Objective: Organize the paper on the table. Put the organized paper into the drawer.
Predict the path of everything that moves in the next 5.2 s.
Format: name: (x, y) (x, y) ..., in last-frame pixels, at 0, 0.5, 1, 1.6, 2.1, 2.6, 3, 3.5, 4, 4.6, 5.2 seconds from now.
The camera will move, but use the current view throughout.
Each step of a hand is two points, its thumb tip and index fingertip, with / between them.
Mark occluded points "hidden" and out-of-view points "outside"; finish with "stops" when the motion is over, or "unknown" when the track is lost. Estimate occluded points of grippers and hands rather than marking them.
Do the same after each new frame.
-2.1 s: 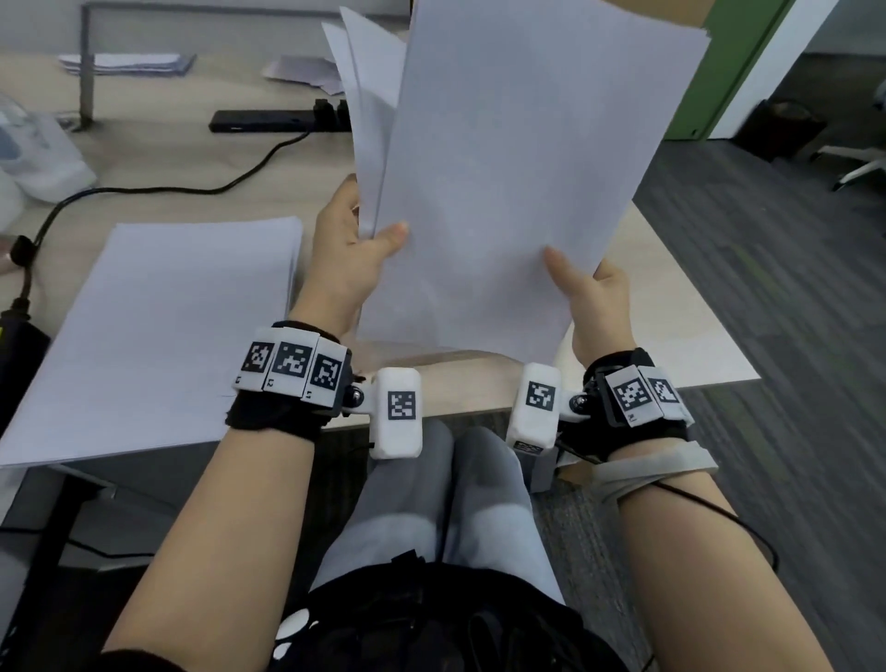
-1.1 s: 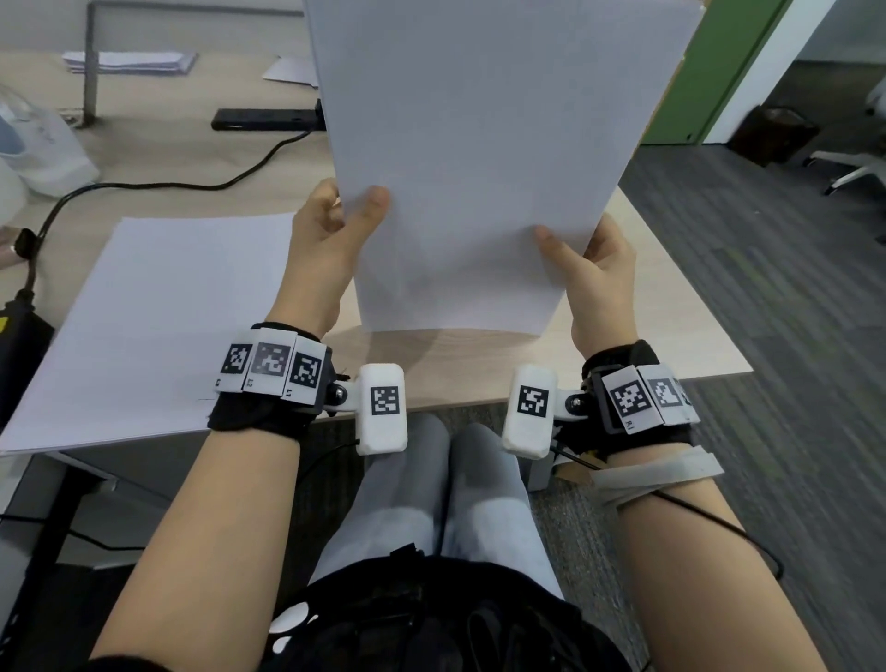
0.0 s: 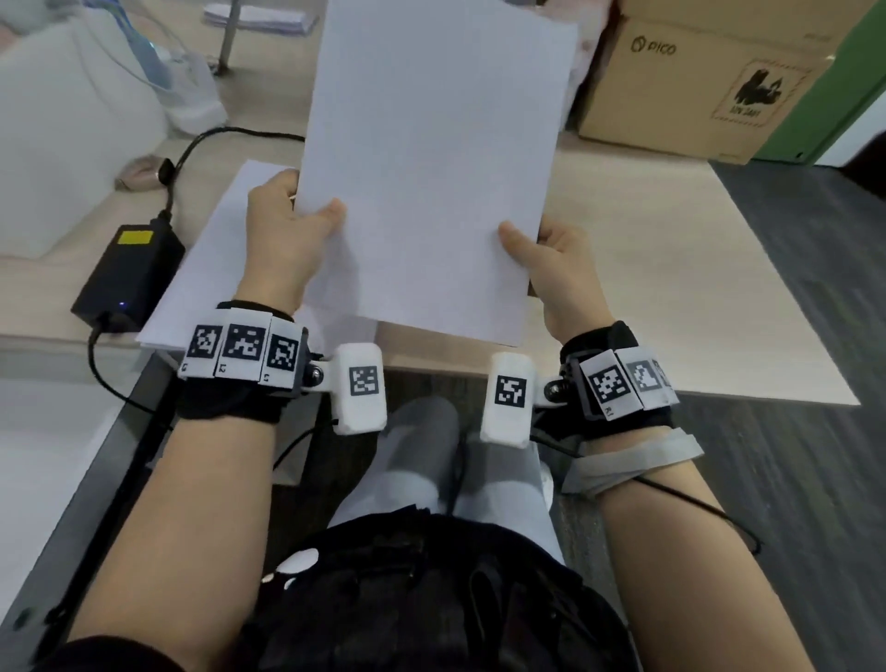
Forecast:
stack of white paper: (432, 166) (283, 223) (290, 252) (294, 259) (291, 255) (293, 250) (300, 257) (346, 236) (406, 113) (452, 100) (461, 56)
left hand: (341, 203)/(339, 185) (198, 236)/(195, 224) (196, 273)/(191, 250) (213, 276)/(189, 275) (217, 276)/(191, 276) (219, 277)/(196, 279) (226, 277)/(217, 286) (276, 253)/(266, 284) (318, 160)/(297, 133) (353, 98)/(340, 95) (392, 15)/(381, 78)
right hand: (501, 227)/(492, 228) (360, 268)/(368, 264) (352, 284)/(370, 280) (354, 287)/(374, 300) (306, 284)/(337, 283) (327, 282)/(333, 268) (361, 301)/(364, 287) (411, 297)/(407, 245) (482, 219)/(490, 180) (506, 159)/(524, 143) (505, 87)/(520, 76)

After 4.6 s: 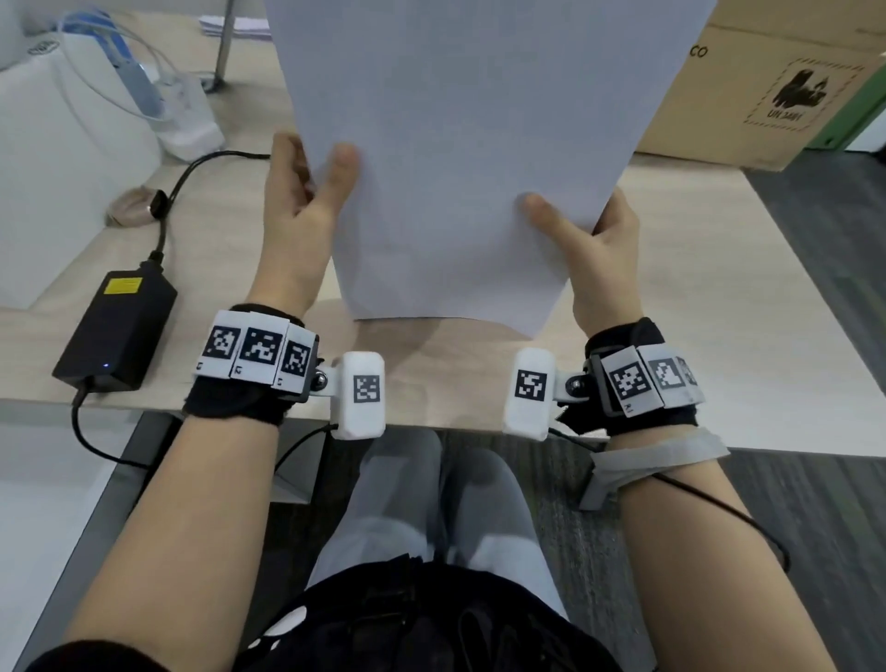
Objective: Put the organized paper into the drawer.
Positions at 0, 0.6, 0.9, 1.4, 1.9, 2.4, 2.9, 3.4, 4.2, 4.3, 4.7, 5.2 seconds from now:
stack of white paper: (464, 139) (474, 85) (496, 11) (497, 9) (497, 15) (491, 65) (496, 37) (493, 41) (491, 52) (493, 63) (480, 68) (473, 98)
left hand: (353, 143)/(338, 139) (394, 49)/(384, 109) outside outside outside (419, 71)/(381, 29) outside outside outside outside outside outside/(380, 13)
right hand: (526, 202)/(546, 179) (524, 119)/(541, 104) outside outside outside (557, 70)/(572, 46) outside outside (577, 30)/outside (566, 98)/(573, 46) (543, 127)/(577, 56) (538, 148)/(555, 93)

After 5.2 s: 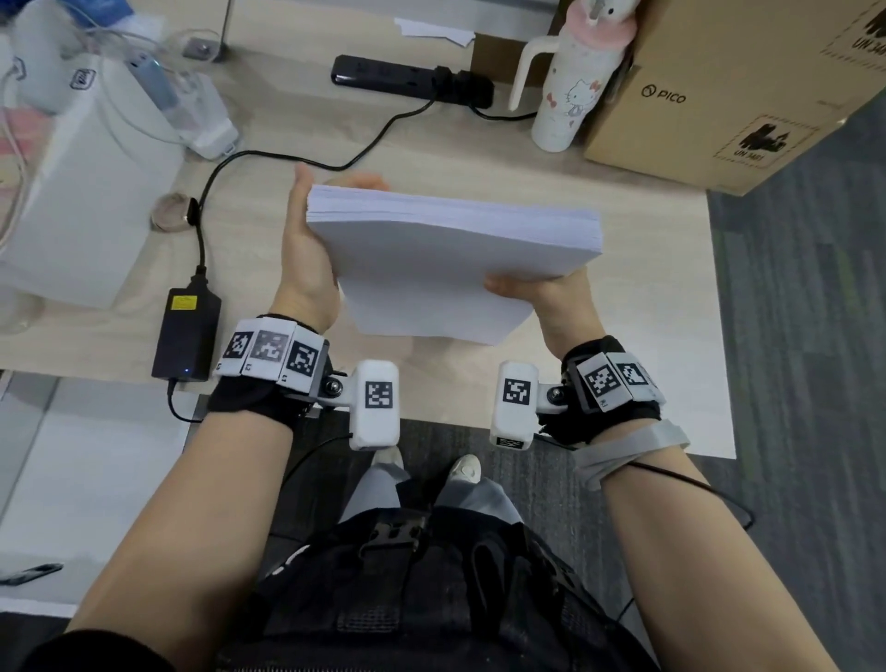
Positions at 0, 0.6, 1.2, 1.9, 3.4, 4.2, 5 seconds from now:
stack of white paper: (443, 258) (402, 227) (299, 248) outside outside (48, 462) (118, 454)
left hand: (300, 173)/(381, 195) (266, 239)/(300, 212) (276, 343)/(243, 320) (9, 447)/outside outside (15, 499)/outside (47, 519)/(52, 513)
right hand: (485, 289)/(502, 248) (454, 243)/(467, 230) (361, 247)/(367, 226) (25, 365)/(29, 352) (26, 372)/(2, 363) (85, 406)/(79, 413) (145, 408)/(147, 368)

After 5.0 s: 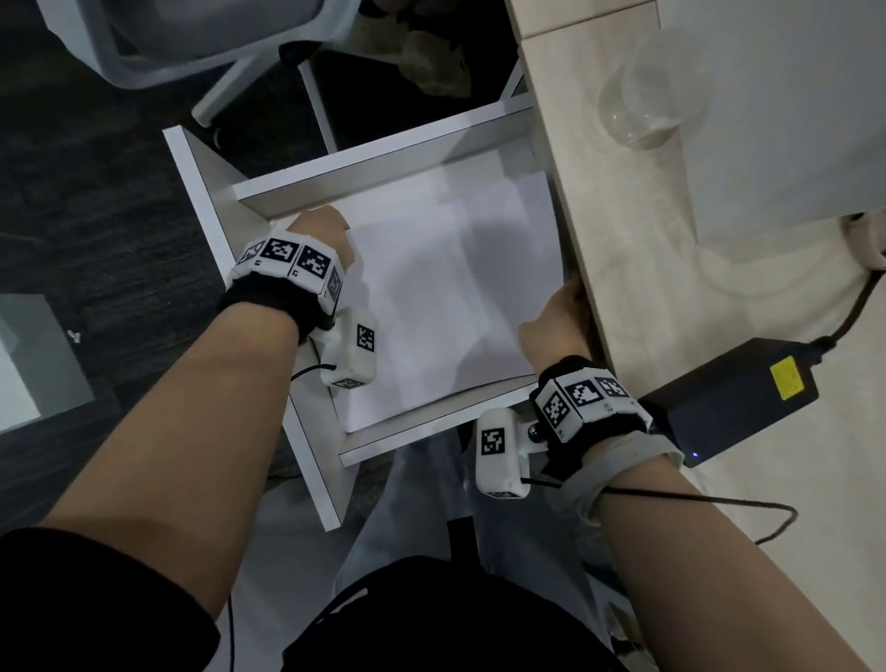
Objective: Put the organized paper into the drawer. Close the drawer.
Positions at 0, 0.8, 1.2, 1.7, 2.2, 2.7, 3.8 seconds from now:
stack of white paper: (443, 298) (437, 301) (436, 302) (435, 304) (422, 309) (422, 309) hidden
white desk drawer: (401, 291) (401, 291) (401, 291) (401, 291) (401, 291) (407, 289) (533, 233)
left hand: (332, 261)/(333, 248) (347, 256)/(339, 230) (344, 278)/(341, 239) (342, 275)/(339, 229) (292, 256)/(309, 200) (290, 388)/(281, 367) (562, 328)/(568, 292)
right hand: (534, 323)/(574, 279) (523, 342)/(576, 284) (505, 362)/(579, 288) (502, 371)/(576, 289) (519, 308)/(508, 291) (677, 387)/(689, 346) (704, 412)/(695, 409)

